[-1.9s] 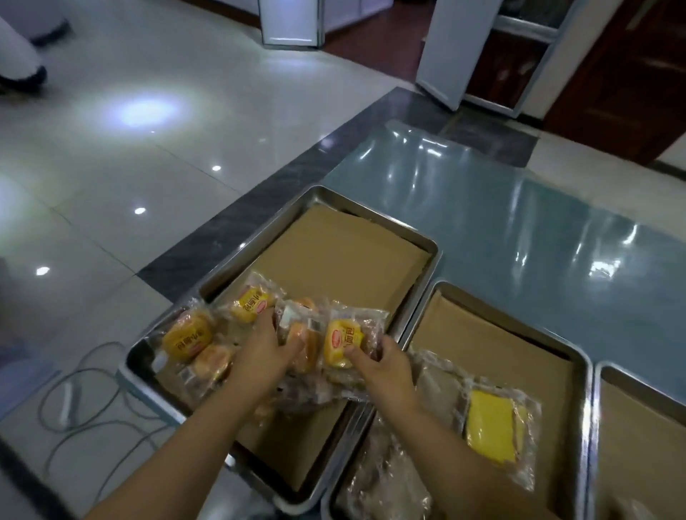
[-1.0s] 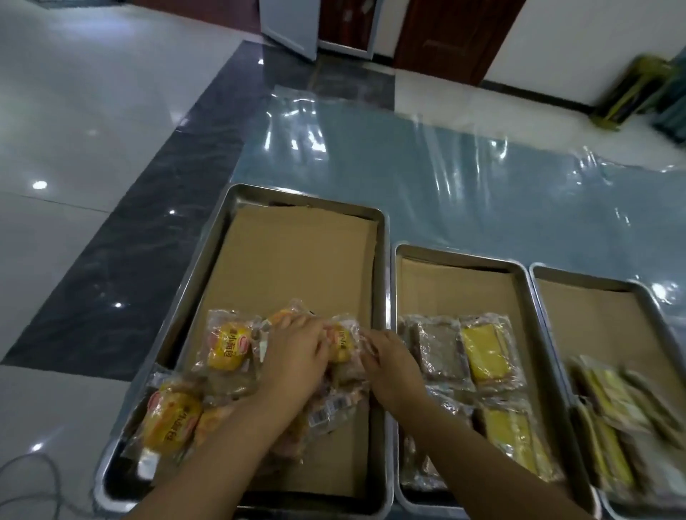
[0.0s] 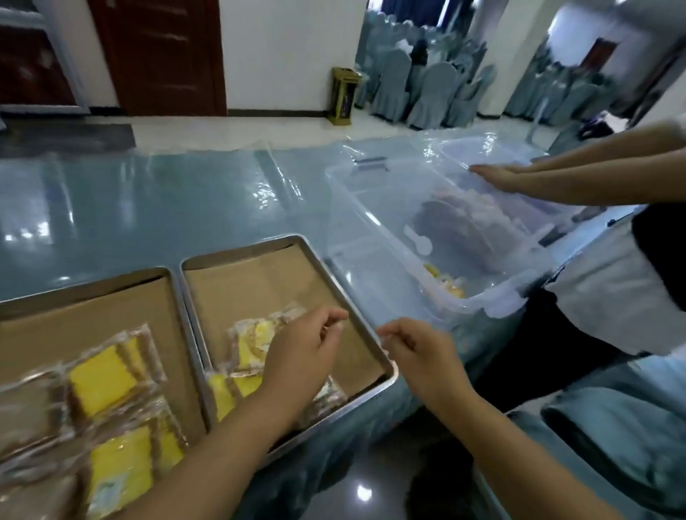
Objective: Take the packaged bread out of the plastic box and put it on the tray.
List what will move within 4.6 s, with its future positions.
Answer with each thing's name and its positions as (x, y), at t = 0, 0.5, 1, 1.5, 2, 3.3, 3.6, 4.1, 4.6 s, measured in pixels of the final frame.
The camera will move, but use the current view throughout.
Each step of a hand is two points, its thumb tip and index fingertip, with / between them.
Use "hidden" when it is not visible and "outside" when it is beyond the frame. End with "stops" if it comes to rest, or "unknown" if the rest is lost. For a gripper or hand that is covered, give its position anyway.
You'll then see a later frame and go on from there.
small bun packet with yellow label: hidden (441, 292) (441, 292) (441, 292) (447, 298) (415, 219) (415, 220) (413, 221) (400, 196)
small bun packet with yellow label: hidden hidden (460, 291) (460, 291) (464, 296) (440, 216) (441, 218) (439, 221) (441, 196)
small bun packet with yellow label: hidden hidden hidden hidden hidden (455, 296) (455, 296) (458, 300) (426, 244)
small bun packet with yellow label: (433, 272) (433, 272) (433, 272) (433, 272) (433, 272) (430, 272) (427, 266) (447, 303) (416, 239)
left hand: (339, 324)/(350, 316) (423, 252)/(429, 245) (433, 214)/(435, 219) (427, 216)/(427, 224) (427, 219)/(417, 227) (425, 236)/(421, 215) (424, 238)/(419, 222) (421, 239)/(417, 222) (424, 212)/(410, 191)
right hand: (387, 339)/(375, 338) (468, 272)/(463, 265) (458, 252)/(451, 252) (461, 292)/(428, 283) (470, 301)/(449, 297) (432, 272)/(411, 257) (431, 268)/(421, 259) (463, 298)/(444, 292) (430, 252)/(417, 239)

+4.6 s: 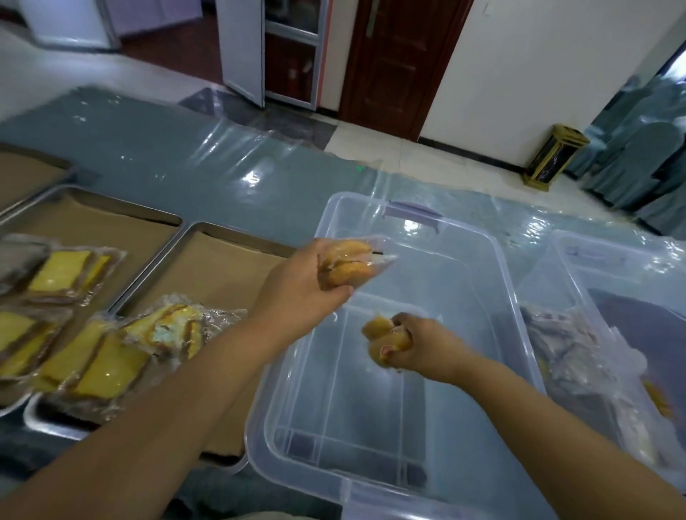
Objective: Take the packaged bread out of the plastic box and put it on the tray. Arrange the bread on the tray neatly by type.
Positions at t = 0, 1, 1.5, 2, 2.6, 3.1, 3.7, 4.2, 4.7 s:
small bun packet with yellow label: (347, 252) outside outside outside outside outside outside outside outside
small bun packet with yellow label: (349, 273) outside outside outside outside outside outside outside outside
small bun packet with yellow label: (390, 345) outside outside outside outside outside outside outside outside
small bun packet with yellow label: (377, 328) outside outside outside outside outside outside outside outside
left hand: (354, 290)/(348, 250) outside outside outside outside outside outside outside outside
right hand: (384, 358)/(386, 330) outside outside outside outside outside outside outside outside

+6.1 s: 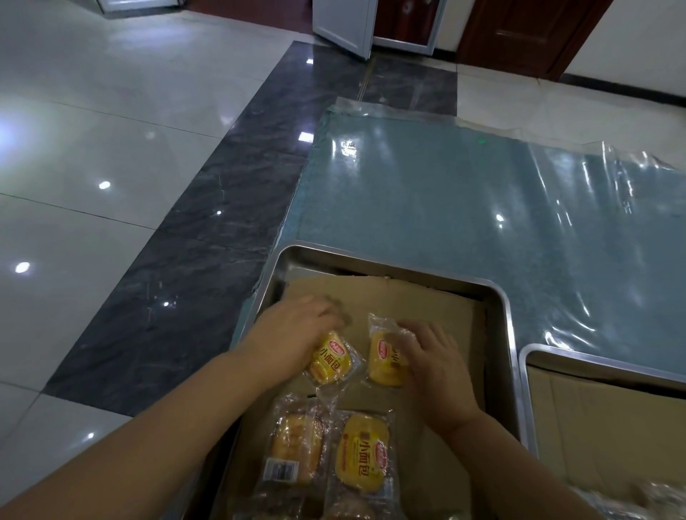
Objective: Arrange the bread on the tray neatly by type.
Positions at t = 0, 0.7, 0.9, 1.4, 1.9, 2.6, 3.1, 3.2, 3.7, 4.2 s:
small bun packet with yellow label: (331, 359) (319, 289) (302, 279) (305, 283) (313, 293) stops
small bun packet with yellow label: (387, 357) (368, 306) (366, 307) (363, 300) (379, 310) stops
small bun packet with yellow label: (362, 451) (362, 451) (362, 451) (362, 451) (364, 454) (416, 393) (445, 324) (436, 326) (443, 319) (447, 319)
left hand: (319, 338)/(348, 319) (305, 293)/(323, 262) (327, 318)/(339, 276) (344, 332)/(347, 287) (376, 436)/(383, 394) (410, 383)/(400, 388) (435, 333)/(437, 308) (415, 328)/(419, 295) (370, 326)/(366, 282) (373, 329)/(368, 283)
right hand: (391, 369)/(389, 341) (369, 316)/(380, 285) (361, 331)/(378, 292) (355, 334)/(363, 286) (386, 436)/(403, 466) (409, 451)/(426, 381) (456, 358)/(457, 327) (449, 353)/(452, 317) (412, 365)/(427, 318) (405, 367)/(411, 320)

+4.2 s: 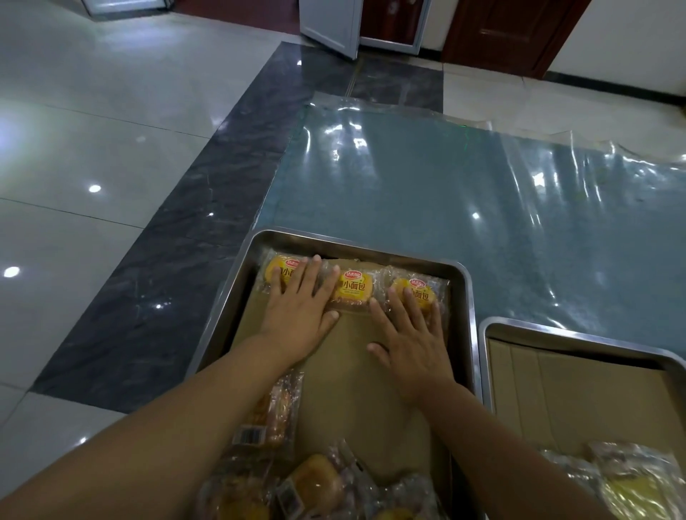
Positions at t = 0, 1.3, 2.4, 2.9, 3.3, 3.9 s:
small bun packet with yellow label: (268, 412) (259, 374) (282, 365) (281, 336) (274, 324) (276, 325)
small bun packet with yellow label: (314, 484) (381, 393) (361, 392) (358, 362) (344, 339) (347, 338)
left hand: (339, 305)/(333, 260) (250, 367)/(255, 341) (271, 370)/(294, 328) (265, 341)/(274, 296) (276, 355)/(286, 312) (306, 389)/(310, 336)
right hand: (368, 339)/(375, 295) (411, 392)/(415, 395) (372, 384)/(374, 377) (346, 375)/(364, 338) (333, 373)/(345, 333) (361, 396)/(366, 340)

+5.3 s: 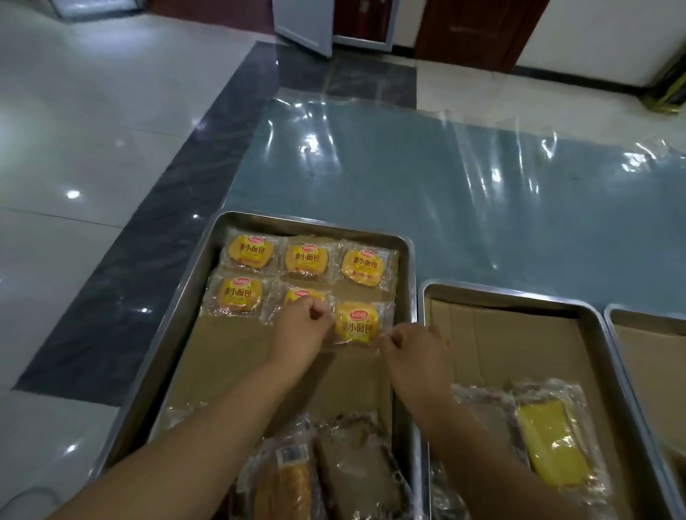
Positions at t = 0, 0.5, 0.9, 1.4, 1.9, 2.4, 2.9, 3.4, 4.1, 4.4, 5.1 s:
small bun packet with yellow label: (357, 323) (359, 306) stops
wrapped brown bread slice: (359, 472) (359, 472) (359, 472) (359, 472) (370, 463) (365, 457) (462, 412) (454, 335) (470, 345) (466, 343) (473, 343)
wrapped brown bread slice: (488, 418) (488, 418) (488, 418) (488, 418) (488, 418) (488, 418) (488, 418) (488, 418) (488, 418) (492, 469) (529, 352)
left hand: (331, 315)/(333, 316) (334, 303)/(334, 296) (331, 317)/(339, 295) (295, 419)/(298, 390) outside/(371, 464) (358, 497)/(359, 493) (462, 496)/(470, 464) (458, 339)/(450, 301) (466, 353)/(473, 316) (480, 363)/(476, 318) (478, 363)/(482, 319)
right hand: (382, 335)/(385, 354) (373, 325)/(383, 320) (369, 331)/(358, 300) (366, 391)/(353, 371) (390, 492)/(388, 472) (427, 497)/(420, 488) (494, 437)/(465, 431) (506, 399)/(491, 376) (509, 434)/(490, 405) (511, 425)/(506, 426) (556, 319)/(557, 320)

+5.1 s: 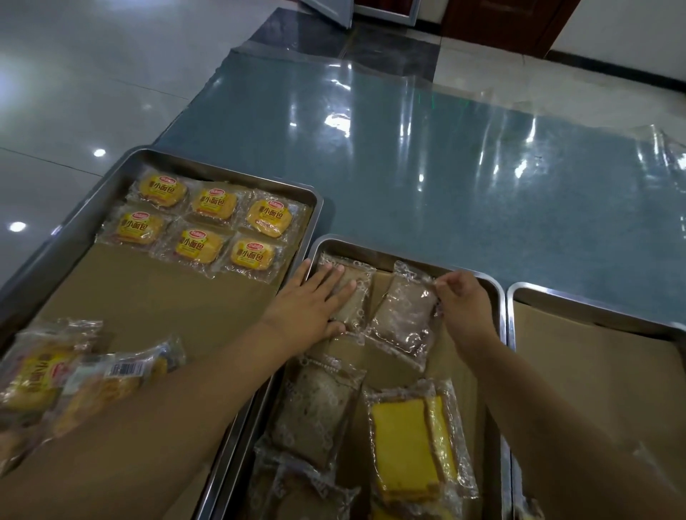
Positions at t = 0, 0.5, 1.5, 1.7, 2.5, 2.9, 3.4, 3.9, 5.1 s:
wrapped brown bread slice: (314, 410) (314, 410) (312, 415) (323, 375) (506, 343) (462, 323) (454, 323) stops
wrapped yellow cake slice: (404, 445) (404, 445) (404, 445) (404, 445) (404, 445) (404, 445) (404, 445) (404, 445) (570, 378)
left hand: (349, 319)/(358, 275) (349, 317)/(357, 274) (315, 390)/(320, 357) (325, 358)/(325, 343) (417, 342)/(417, 297) (423, 347)/(428, 296) (418, 348)/(424, 297) (386, 374)/(394, 338) (482, 429)/(485, 406)
right hand: (439, 284)/(436, 284) (393, 318)/(406, 284) (421, 393)/(420, 379) (427, 395)/(429, 372) (531, 347)/(526, 339) (490, 350)/(509, 311) (454, 364)/(461, 325) (457, 411)/(451, 396) (605, 400)/(602, 388)

